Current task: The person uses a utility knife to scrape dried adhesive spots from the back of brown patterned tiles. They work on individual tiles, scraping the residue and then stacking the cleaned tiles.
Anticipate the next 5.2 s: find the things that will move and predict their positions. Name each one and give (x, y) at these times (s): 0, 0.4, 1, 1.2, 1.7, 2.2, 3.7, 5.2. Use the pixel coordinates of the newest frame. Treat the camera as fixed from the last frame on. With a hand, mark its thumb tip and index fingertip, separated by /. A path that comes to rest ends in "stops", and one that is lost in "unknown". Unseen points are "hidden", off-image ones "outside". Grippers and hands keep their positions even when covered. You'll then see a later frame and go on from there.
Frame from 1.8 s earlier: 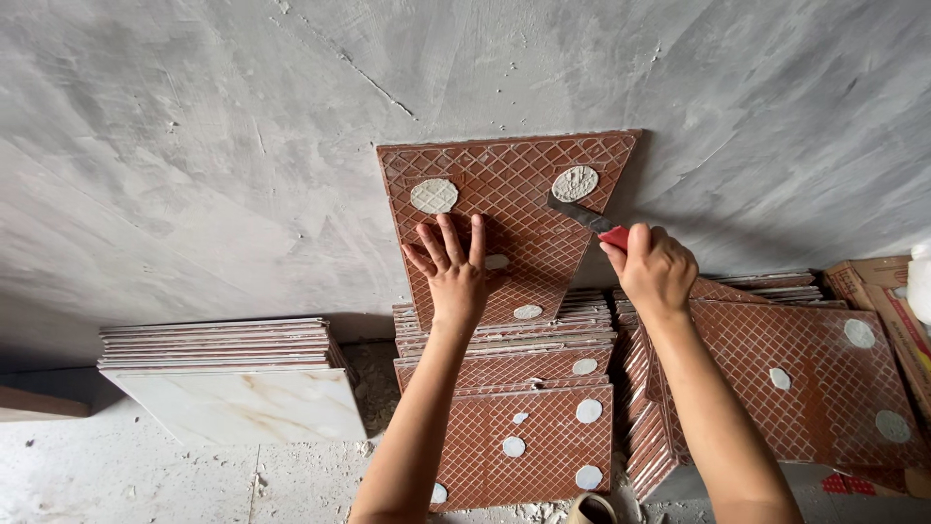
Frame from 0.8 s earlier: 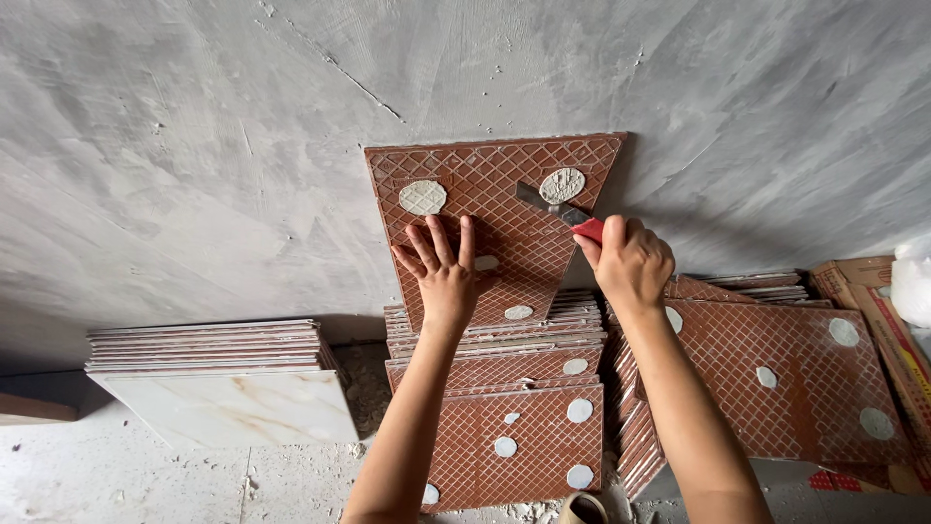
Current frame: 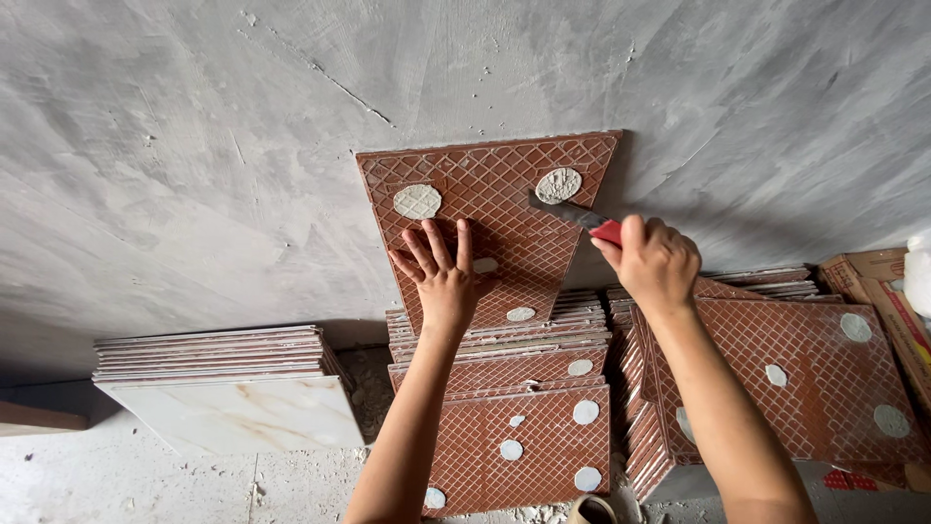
red-handled utility knife: (596, 224) (584, 216) (602, 224) (572, 217) (571, 213) (576, 225) (596, 228) (633, 173)
right hand: (590, 233)/(634, 235) (582, 228)/(625, 230) (595, 234)/(640, 240) (569, 225)/(609, 231) (566, 224)/(603, 230) (569, 236)/(608, 241) (586, 232)/(630, 237) (624, 179)/(665, 197)

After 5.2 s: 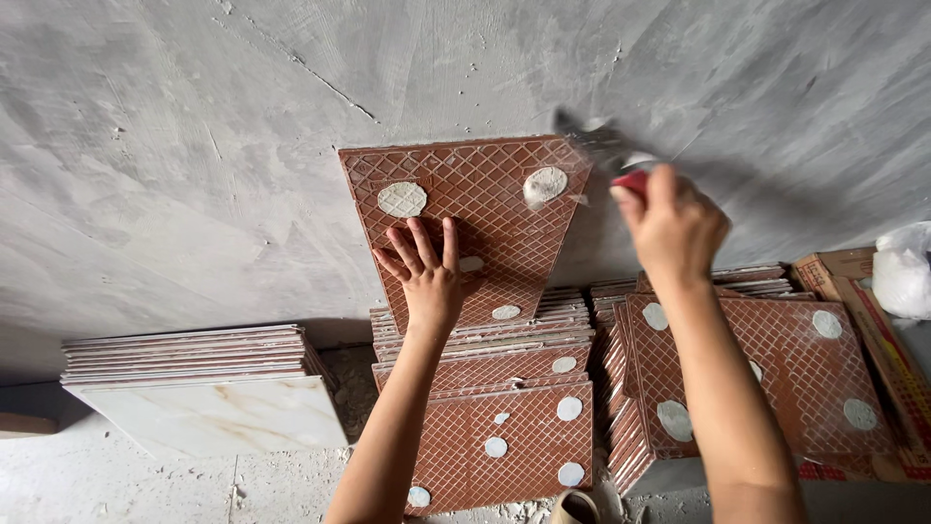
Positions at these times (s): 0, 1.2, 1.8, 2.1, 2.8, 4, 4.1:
red-handled utility knife: (623, 170) (602, 251) (595, 257) (598, 252) (587, 235) (593, 225) (596, 225)
left hand: (485, 281)/(445, 221) (534, 177)/(518, 184) (584, 202)/(580, 197) (547, 237)/(544, 236) (528, 258)/(516, 248) (531, 258)/(490, 216) (532, 258)/(491, 216)
right hand: (614, 176)/(655, 193) (610, 263)/(609, 278) (592, 264)/(602, 263) (602, 262)/(608, 265) (587, 245)/(618, 238) (585, 236)/(631, 230) (587, 233)/(634, 229)

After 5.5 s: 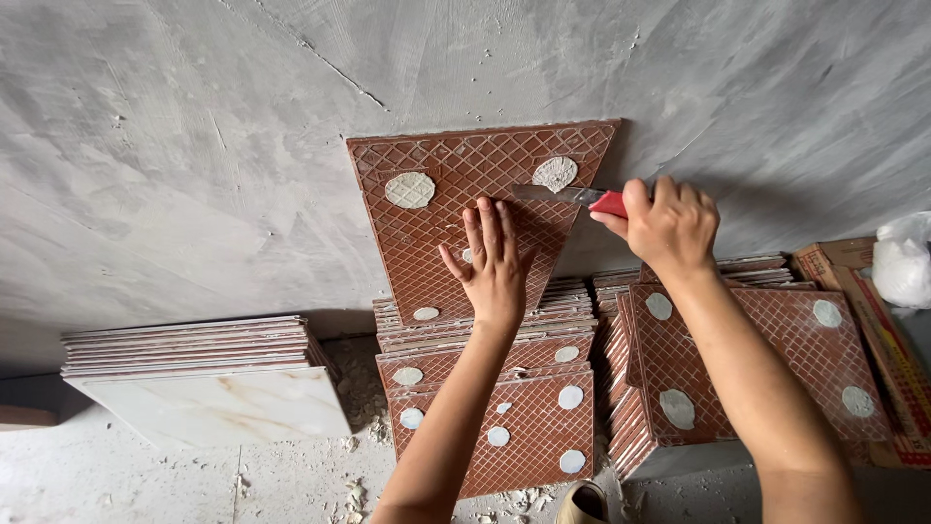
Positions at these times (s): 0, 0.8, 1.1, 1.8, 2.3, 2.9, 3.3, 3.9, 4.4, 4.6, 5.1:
red-handled utility knife: (599, 199) (610, 217) (592, 206) (584, 213) (581, 212) (594, 197) (625, 196) (630, 182) (634, 180) (620, 177) (643, 170)
left hand: (539, 247)/(500, 203) (539, 250)/(504, 203) (532, 252)/(503, 204) (534, 255)/(504, 204) (530, 256)/(505, 205) (524, 252)/(500, 206) (526, 256)/(501, 206) (524, 255)/(487, 219) stops
right hand: (597, 212)/(651, 207) (602, 225)/(647, 225) (585, 216)/(631, 212) (576, 224)/(619, 225) (573, 223)/(616, 221) (587, 210)/(643, 202) (619, 206)/(678, 198) (625, 193)/(689, 183) (624, 194)/(695, 178) (615, 190)/(687, 175) (635, 185)/(710, 169)

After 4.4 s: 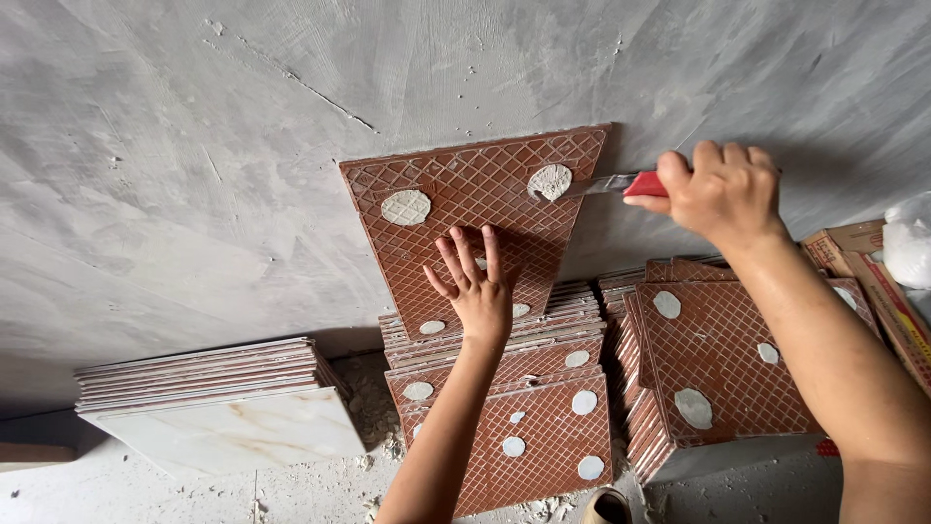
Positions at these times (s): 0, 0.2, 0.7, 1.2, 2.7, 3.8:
red-handled utility knife: (631, 183) (617, 182) (640, 174) (611, 174) (666, 242) (613, 246)
left hand: (525, 263)/(487, 228) (524, 265)/(486, 229) (526, 264)/(486, 230) (528, 265)/(484, 231) (550, 182)/(552, 172) (548, 196)/(564, 165)
right hand: (622, 198)/(693, 178) (612, 194)/(685, 176) (632, 189)/(708, 169) (607, 190)/(678, 153) (662, 254)/(672, 261) (618, 255)/(608, 263)

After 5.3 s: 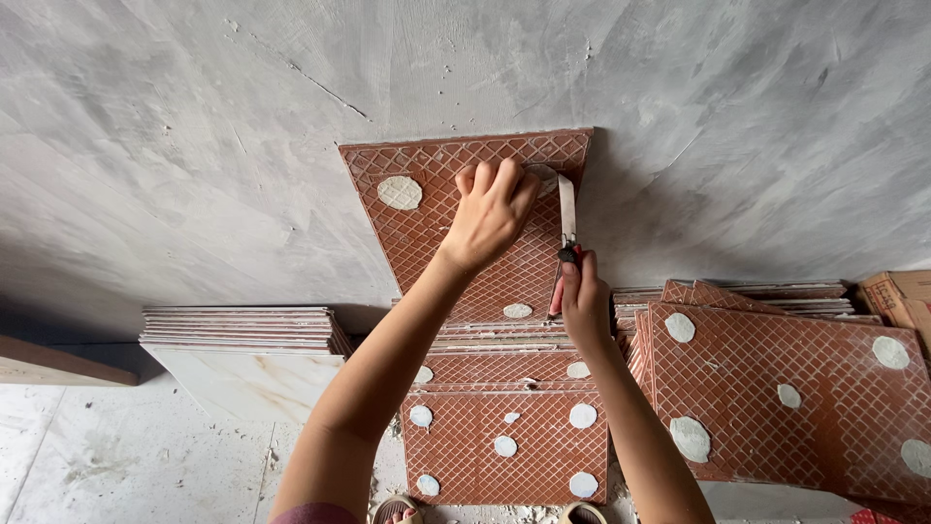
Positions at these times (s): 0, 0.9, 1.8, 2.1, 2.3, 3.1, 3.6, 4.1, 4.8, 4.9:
red-handled utility knife: (569, 252) (566, 256) (557, 256) (562, 255) (569, 253) (627, 199) (627, 198) (615, 214) (588, 222) (592, 228)
left hand: (524, 197)/(535, 174) (525, 199)/(534, 175) (527, 199)/(536, 176) (526, 199)/(535, 173) (521, 205)/(530, 179) (533, 202)/(530, 193) (531, 206)/(529, 197) (530, 205)/(528, 207) stops
right hand: (568, 263)/(560, 268) (564, 266)/(557, 273) (552, 262)/(553, 264) (559, 263)/(561, 269) (569, 261)/(570, 265) (624, 213)/(657, 203) (621, 210)/(656, 204) (609, 218)/(634, 219) (586, 229)/(607, 231) (589, 232)/(603, 232)

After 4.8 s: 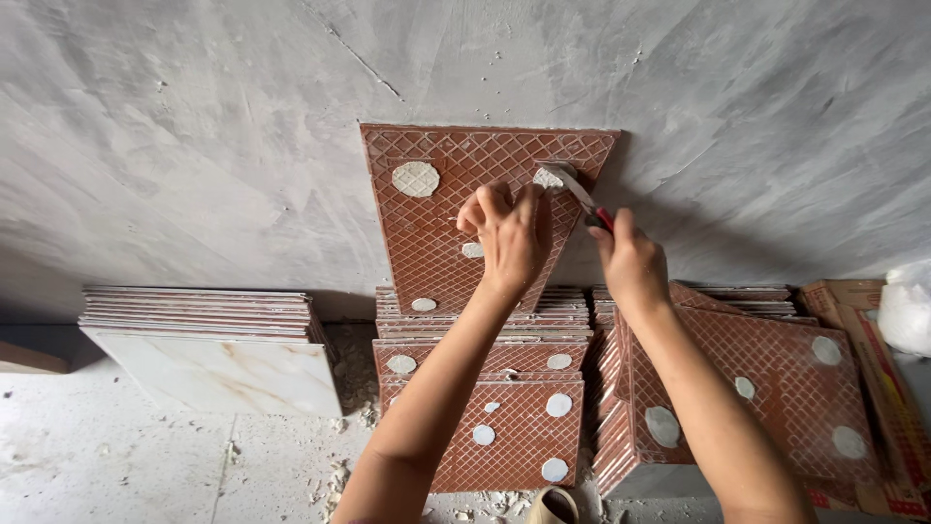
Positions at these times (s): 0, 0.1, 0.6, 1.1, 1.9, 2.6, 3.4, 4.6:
red-handled utility knife: (598, 218) (602, 225) (580, 221) (579, 225) (572, 253) (555, 239) (585, 222) (628, 238)
left hand: (545, 199)/(537, 199) (544, 202)/(537, 203) (544, 207)/(534, 201) (538, 203)/(528, 208) (522, 229)/(511, 228) (498, 215)/(467, 176) (514, 248)/(455, 181) (511, 252)/(456, 188)
right hand: (596, 225)/(616, 227) (600, 228)/(612, 229) (580, 231)/(595, 239) (576, 233)/(586, 242) (569, 264)/(578, 270) (559, 253)/(572, 245) (580, 235)/(615, 236) (627, 247)/(664, 255)

